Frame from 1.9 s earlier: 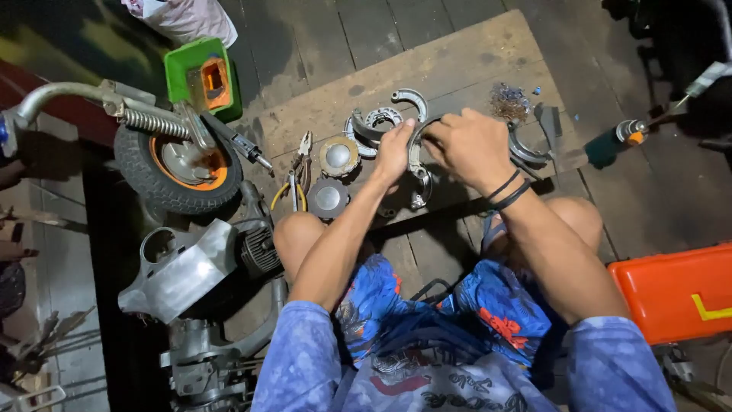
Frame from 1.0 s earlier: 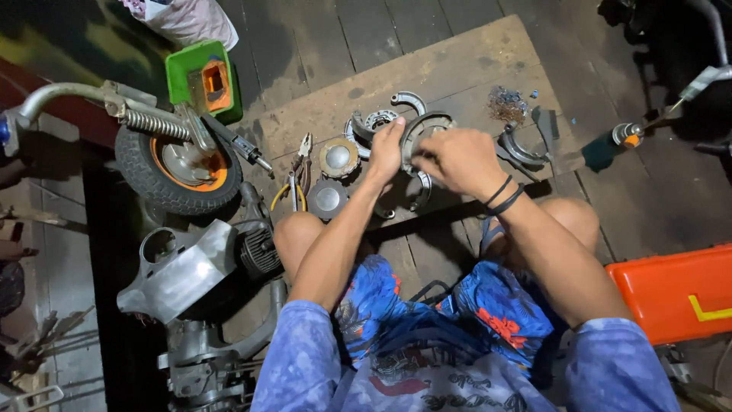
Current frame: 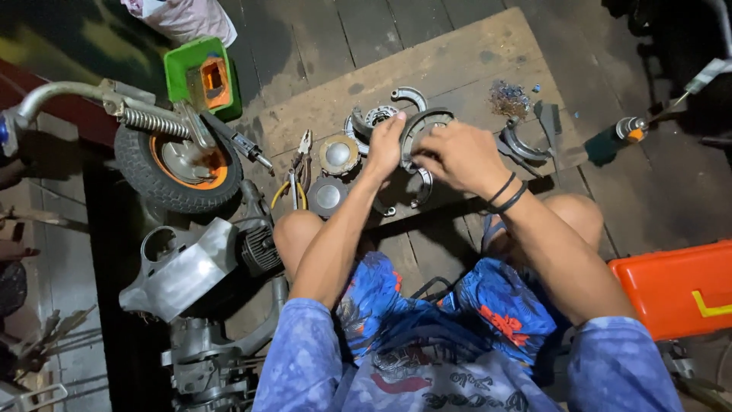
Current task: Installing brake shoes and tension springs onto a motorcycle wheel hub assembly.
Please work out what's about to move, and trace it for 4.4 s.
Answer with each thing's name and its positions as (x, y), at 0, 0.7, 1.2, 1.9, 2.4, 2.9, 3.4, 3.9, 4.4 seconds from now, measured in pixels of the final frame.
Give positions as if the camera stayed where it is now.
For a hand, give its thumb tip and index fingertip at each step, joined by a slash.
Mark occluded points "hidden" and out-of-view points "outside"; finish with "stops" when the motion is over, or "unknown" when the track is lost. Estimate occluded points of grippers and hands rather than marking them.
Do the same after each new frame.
right hand: (418, 154)/(426, 154) (423, 153)/(430, 153) (421, 155)/(431, 154) (429, 135)/(438, 138) (440, 124)/(449, 123) (431, 137)/(436, 132) (436, 136)/(443, 130) (434, 127)/(443, 132) (432, 135)/(434, 130)

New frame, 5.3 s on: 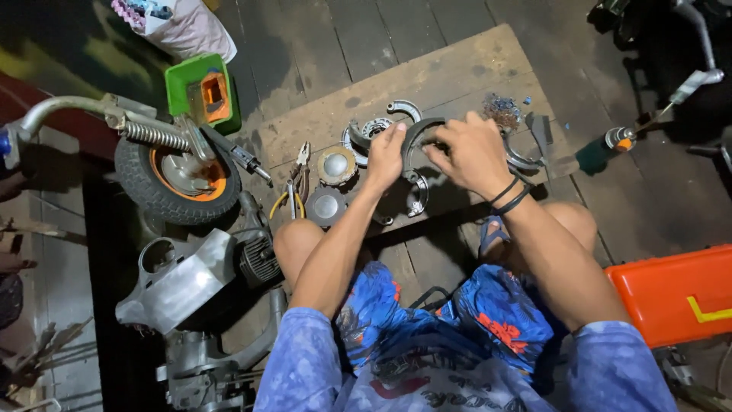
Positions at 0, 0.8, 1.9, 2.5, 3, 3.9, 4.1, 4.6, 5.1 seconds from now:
right hand: (429, 147)/(438, 144) (425, 158)/(432, 154) (419, 166)/(421, 158) (424, 159)/(426, 150) (419, 163)/(425, 155) (420, 158)/(430, 160) (424, 163)/(428, 158) (419, 162)/(425, 159) (417, 165)/(423, 158)

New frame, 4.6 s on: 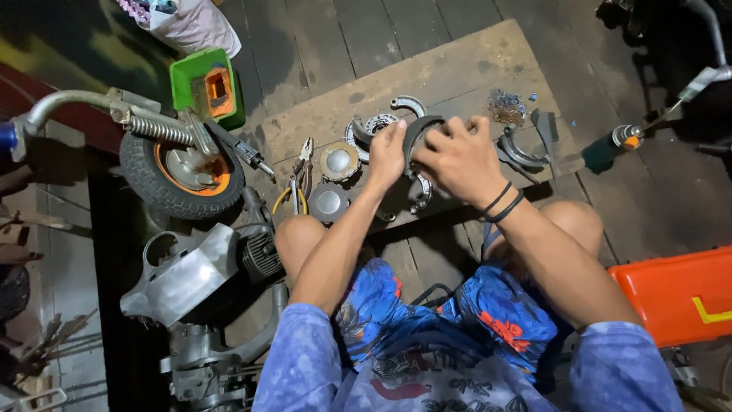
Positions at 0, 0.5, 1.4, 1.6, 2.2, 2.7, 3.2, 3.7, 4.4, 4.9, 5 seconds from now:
curved grey metal brake shoe: (415, 130) (412, 127) (413, 130) (411, 135) (423, 146) (426, 145) (420, 139) (420, 138) (419, 137) (425, 166) (429, 162)
small dark piece of sandpaper: hidden hidden hidden hidden (457, 118) (459, 105) (462, 98) (461, 103) (454, 117) (438, 121) (433, 123)
left hand: (402, 123)/(413, 131) (399, 121)/(412, 127) (399, 121)/(405, 138) (399, 118)/(409, 134) (421, 135)/(420, 147) (419, 135)/(422, 140) (409, 131)/(414, 130) (409, 130)/(415, 127) (412, 131)/(416, 127) (432, 146)/(434, 132) (428, 141)/(429, 130)
right hand: (420, 159)/(427, 156) (418, 162)/(425, 155) (430, 131)/(433, 124) (419, 151)/(423, 145) (446, 119)/(455, 116) (459, 105)/(458, 112) (467, 102)/(460, 113) (466, 102)/(460, 121) (460, 120)/(457, 123) (448, 122)/(445, 127) (447, 121)/(444, 127)

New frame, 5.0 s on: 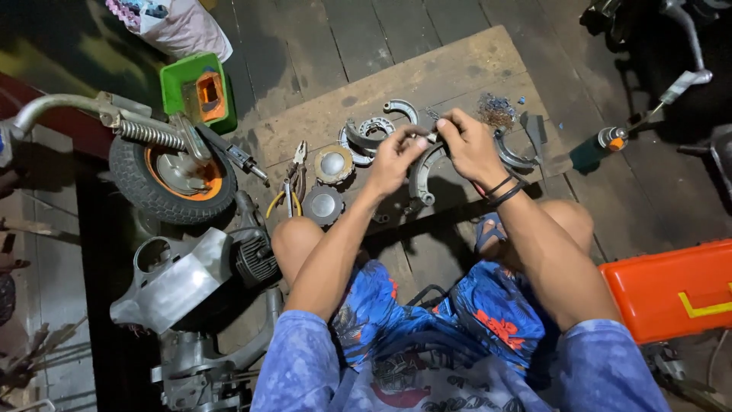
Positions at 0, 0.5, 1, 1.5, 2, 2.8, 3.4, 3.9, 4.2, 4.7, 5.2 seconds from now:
curved grey metal brake shoe: (424, 164) (424, 169) (426, 171) (425, 170) (451, 112) (403, 149) (410, 156) (407, 158) stops
small dark piece of sandpaper: (428, 125) (422, 125) (423, 125) (433, 130) (430, 132) (425, 134) (424, 140) hidden hidden hidden hidden
left hand: (423, 143)/(424, 132) (416, 131)/(413, 116) (416, 131)/(414, 121) (410, 127)/(409, 119) (438, 156)/(424, 110) (402, 126)/(406, 124) (413, 134)/(419, 137) (411, 134)/(419, 141) (410, 134)/(417, 140) (413, 139)/(421, 131) (412, 137)/(419, 127)
right hand: (442, 123)/(438, 129) (437, 126)/(433, 139) (436, 128)/(436, 142) (440, 126)/(437, 139) (476, 102)/(476, 105) (432, 137)/(433, 132) (431, 138)/(436, 141) (427, 143)/(437, 149) (430, 141)/(437, 142) (431, 151)/(438, 149) (432, 151)/(438, 145)

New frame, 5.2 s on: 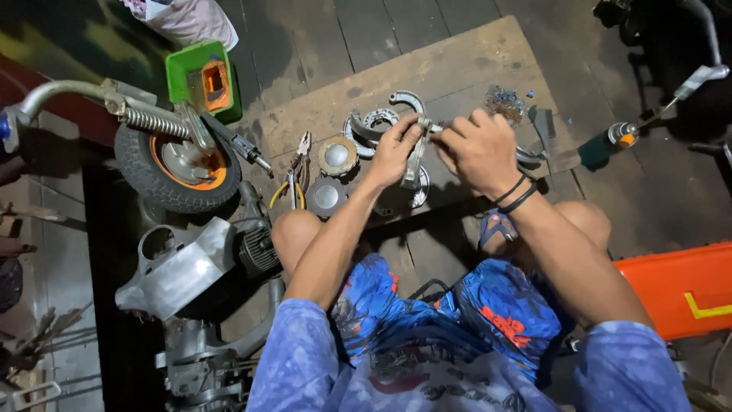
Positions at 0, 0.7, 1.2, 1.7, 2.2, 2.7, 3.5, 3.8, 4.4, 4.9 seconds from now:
left hand: (417, 127)/(425, 117) (417, 125)/(424, 114) (417, 122)/(421, 111) (416, 123)/(423, 108) (419, 123)/(423, 108) (422, 125)/(426, 110) (420, 124)/(424, 106) (419, 120)/(427, 104) (413, 117)/(421, 100) (421, 121)/(428, 103)
right hand: (438, 142)/(445, 136) (432, 156)/(443, 157) (433, 152)/(444, 152) (430, 151)/(439, 150) (432, 141)/(445, 142) (430, 143)/(441, 146) (431, 141)/(440, 142) (429, 148)/(442, 148) (426, 163)/(434, 161) (431, 153)/(438, 152)

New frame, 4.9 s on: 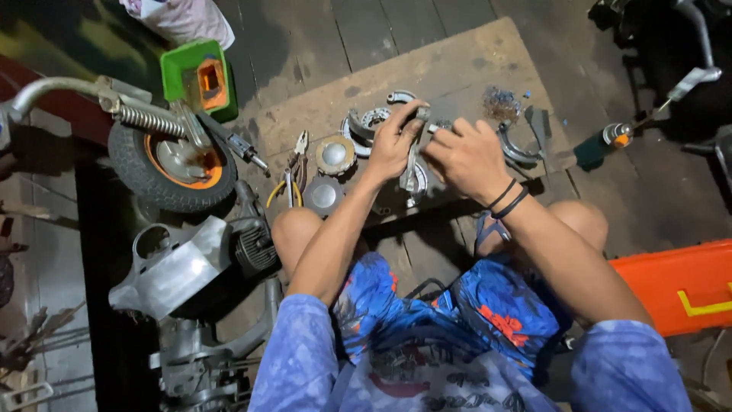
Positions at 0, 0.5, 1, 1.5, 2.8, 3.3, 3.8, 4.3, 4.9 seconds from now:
curved grey metal brake shoe: (412, 151) (415, 151) (411, 150) (411, 148) (414, 140) stops
left hand: (420, 121)/(426, 103) (424, 124)/(430, 107) (419, 118)/(426, 102) (416, 114)/(422, 95) (412, 115)/(416, 96) (409, 105)/(418, 89) (410, 107)/(419, 88) (413, 112)/(421, 88) (405, 111)/(420, 86)
right hand: (429, 153)/(436, 152) (433, 143)/(444, 143) (430, 164)/(436, 159) (428, 162)/(438, 158) (432, 142)/(435, 134) (427, 142)/(432, 144) (424, 150)/(434, 159) (431, 147)/(440, 153) (422, 165)/(434, 167)

